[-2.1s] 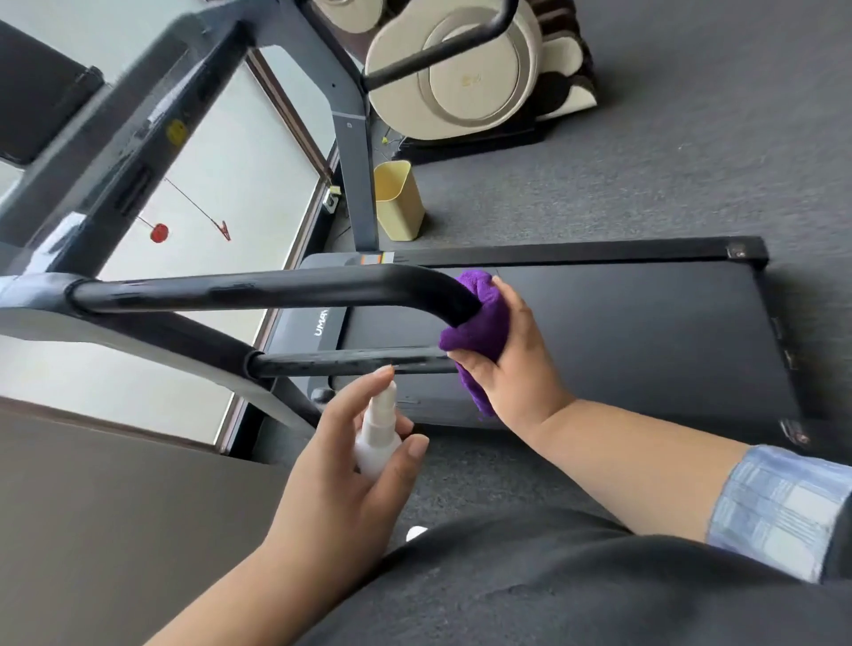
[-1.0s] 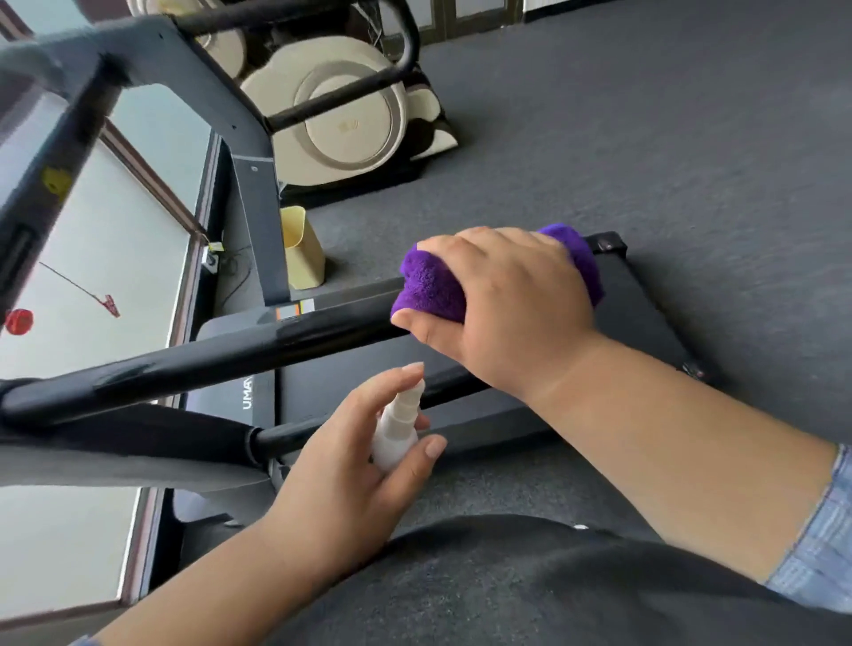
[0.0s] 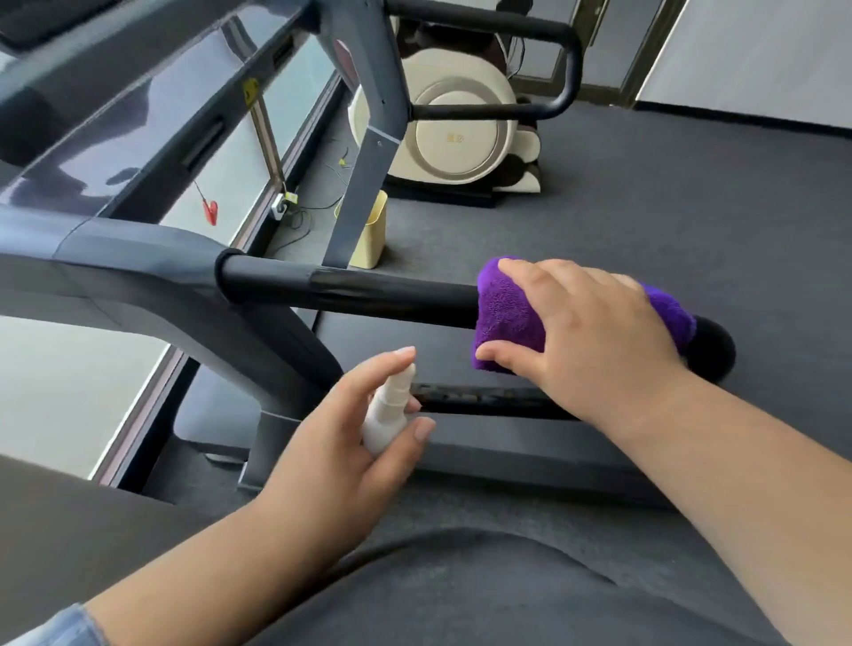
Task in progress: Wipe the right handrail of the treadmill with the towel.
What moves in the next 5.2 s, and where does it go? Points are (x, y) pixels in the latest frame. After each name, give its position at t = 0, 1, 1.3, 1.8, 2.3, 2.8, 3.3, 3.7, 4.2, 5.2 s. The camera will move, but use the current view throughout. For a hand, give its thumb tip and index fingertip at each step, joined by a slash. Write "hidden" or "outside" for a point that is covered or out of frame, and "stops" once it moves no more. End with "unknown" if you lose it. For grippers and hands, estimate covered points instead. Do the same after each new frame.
purple towel: (519, 314) (433, 301) (409, 298) (474, 303) (472, 310) (429, 306) (338, 290) (295, 288) (248, 281) (292, 283)
small white spray bottle: (387, 410) (180, 317) (198, 328) (219, 333) (305, 316) (249, 357) (208, 352) (154, 355) (123, 353) (106, 356)
left hand: (427, 435)/(418, 365) (236, 323)/(186, 250) (253, 340)/(206, 264) (275, 339)/(226, 266) (351, 330)/(326, 249) (301, 366)/(263, 281) (263, 347)/(200, 273) (213, 348)/(142, 271) (185, 347)/(110, 275) (168, 350)/(90, 277)
right hand: (482, 343)/(511, 269) (403, 324)/(433, 258) (380, 290)/(402, 247) (455, 328)/(479, 264) (443, 342)/(468, 259) (377, 314)/(419, 288) (314, 252)/(335, 224) (275, 324)/(306, 247) (232, 323)/(254, 233) (260, 291)/(283, 252)

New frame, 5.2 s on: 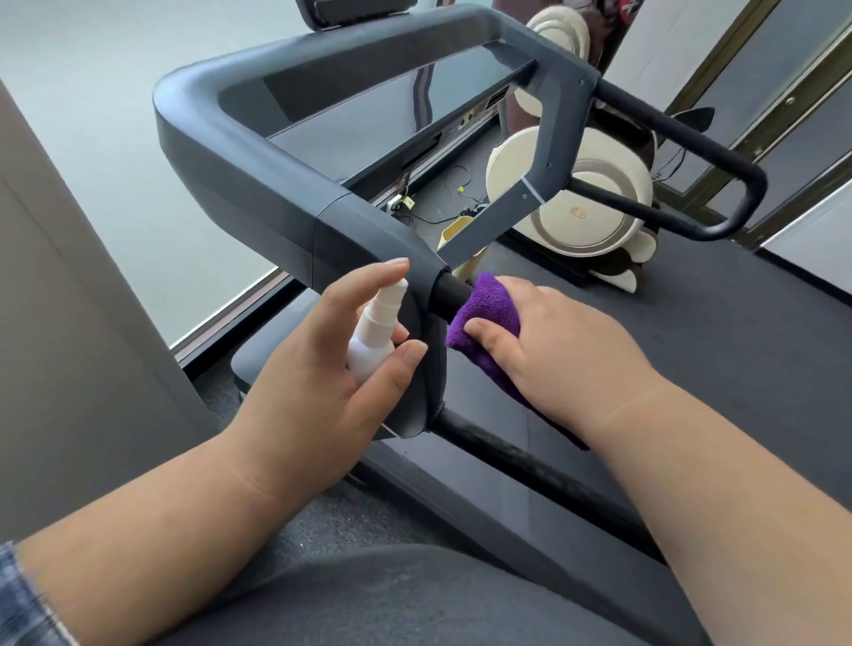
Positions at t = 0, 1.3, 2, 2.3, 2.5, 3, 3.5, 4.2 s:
purple towel: (490, 320) (529, 370) (493, 315) (572, 360) (640, 399) (824, 514) outside outside
small white spray bottle: (375, 334) (389, 362) (555, 436) (646, 496) (725, 537) outside outside outside
left hand: (414, 348)/(404, 269) (422, 374)/(420, 297) (572, 456)/(610, 389) (647, 516)/(710, 446) (723, 556)/(795, 489) outside outside outside
right hand: (473, 319)/(485, 286) (449, 300)/(484, 325) (480, 331)/(509, 296) (557, 368)/(582, 340) (628, 406)/(641, 370) (827, 519)/(812, 472) outside outside/(756, 624)

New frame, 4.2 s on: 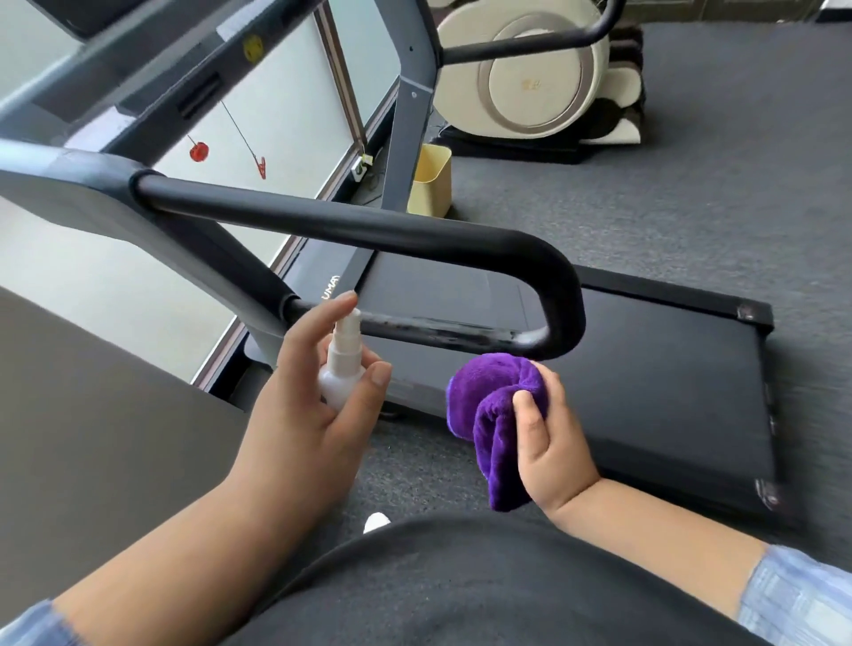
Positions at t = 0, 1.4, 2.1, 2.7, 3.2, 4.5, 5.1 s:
purple towel: (494, 416) (367, 312) (367, 311) (371, 308) (362, 312) (450, 331) (481, 329)
small white spray bottle: (342, 364) (187, 308) (183, 300) (180, 284) (190, 279) (333, 339) (247, 305)
left hand: (383, 370)/(354, 300) (209, 321)/(210, 280) (206, 313)/(201, 272) (205, 298)/(194, 255) (220, 296)/(212, 253) (362, 369)/(364, 307) (277, 329)/(273, 272)
right hand: (521, 388)/(513, 362) (289, 329)/(307, 276) (299, 329)/(312, 276) (293, 325)/(321, 299) (277, 325)/(299, 277) (425, 358)/(459, 304) (373, 338)/(411, 303)

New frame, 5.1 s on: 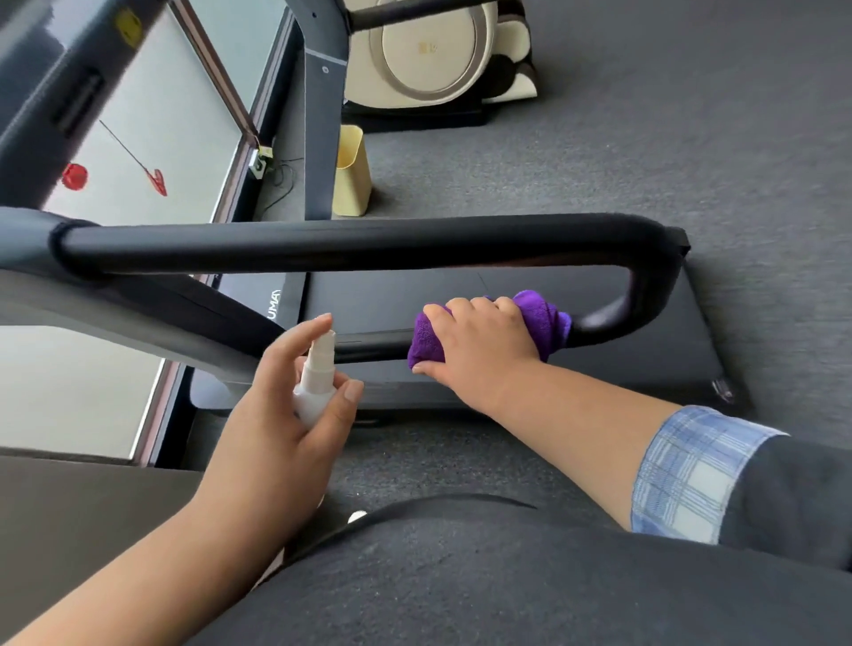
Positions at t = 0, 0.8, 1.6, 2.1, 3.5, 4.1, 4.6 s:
purple towel: (530, 324) (408, 331) (627, 307) (530, 298) (440, 336) (374, 324) (353, 344)
small white spray bottle: (315, 382) (202, 365) (362, 378) (379, 387) (321, 379) (206, 385) (177, 362)
left hand: (361, 400)/(340, 330) (240, 392)/(233, 324) (392, 409)/(389, 333) (410, 422)/(412, 347) (357, 401)/(354, 333) (247, 402)/(234, 339) (215, 379)/(206, 318)
right hand: (412, 363)/(438, 312) (335, 355)/(327, 317) (564, 338)/(535, 314) (546, 327)/(495, 286) (419, 362)/(444, 311) (269, 375)/(294, 332) (325, 346)/(372, 331)

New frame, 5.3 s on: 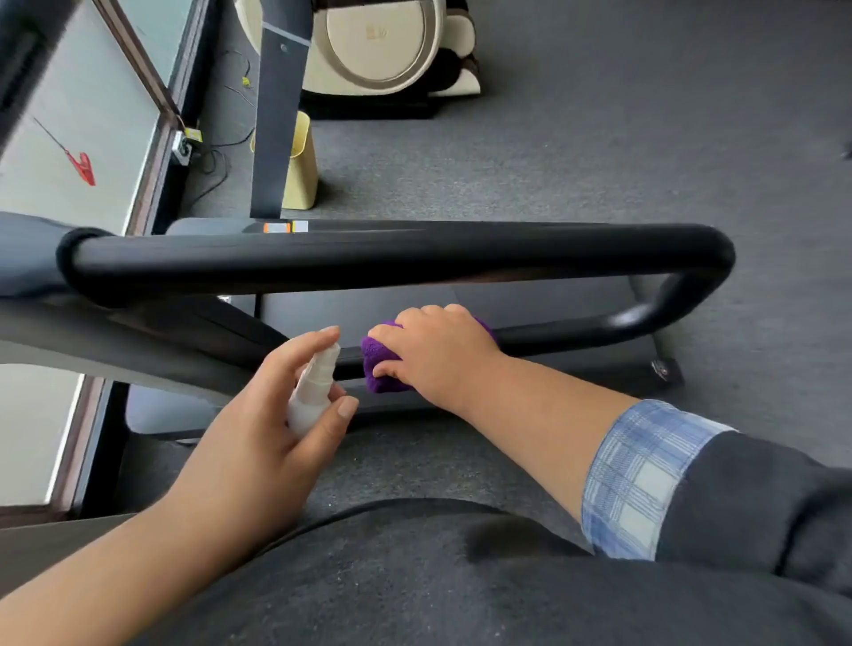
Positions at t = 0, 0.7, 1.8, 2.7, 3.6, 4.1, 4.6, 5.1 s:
purple towel: (385, 360) (517, 336) (418, 353) (549, 330) (384, 416) (438, 440) (510, 437) (610, 437)
small white spray bottle: (311, 393) (441, 409) (388, 402) (395, 455) (288, 421) (341, 362) (423, 353) (543, 328)
left hand: (352, 421)/(347, 345) (474, 428)/(458, 357) (423, 424)/(423, 349) (424, 445)/(403, 398) (318, 421)/(296, 368) (352, 372)/(343, 333) (435, 363)/(431, 322) (553, 340)/(553, 299)
right hand: (374, 363)/(380, 332) (511, 319)/(516, 326) (410, 384)/(403, 323) (528, 390)/(514, 334) (385, 447)/(359, 390) (437, 471)/(427, 405) (506, 467)/(504, 401) (605, 461)/(607, 397)

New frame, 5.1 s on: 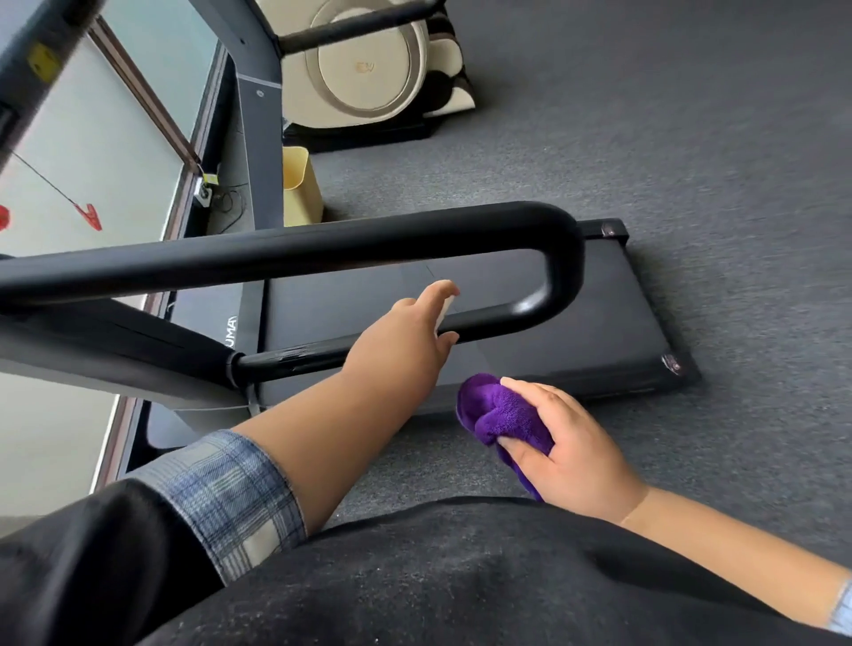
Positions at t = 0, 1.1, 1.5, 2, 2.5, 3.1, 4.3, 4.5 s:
purple towel: (503, 417) (486, 311) (453, 327) (395, 342) (384, 345) (275, 369) (285, 368) (256, 374)
small white spray bottle: (441, 317) (365, 385) (372, 394) (326, 415) (282, 424) (242, 451) (170, 494) (189, 490)
left hand: (451, 328)/(447, 289) (394, 386)/(347, 331) (402, 398)/(358, 346) (356, 415)/(312, 367) (313, 419)/(283, 381) (272, 444)/(232, 406) (210, 480)/(148, 446) (227, 479)/(168, 442)
right hand: (498, 441)/(500, 379) (441, 369)/(430, 305) (442, 365)/(429, 294) (386, 374)/(375, 306) (379, 367)/(380, 322) (279, 393)/(270, 345) (278, 397)/(289, 349) (251, 400)/(255, 349)

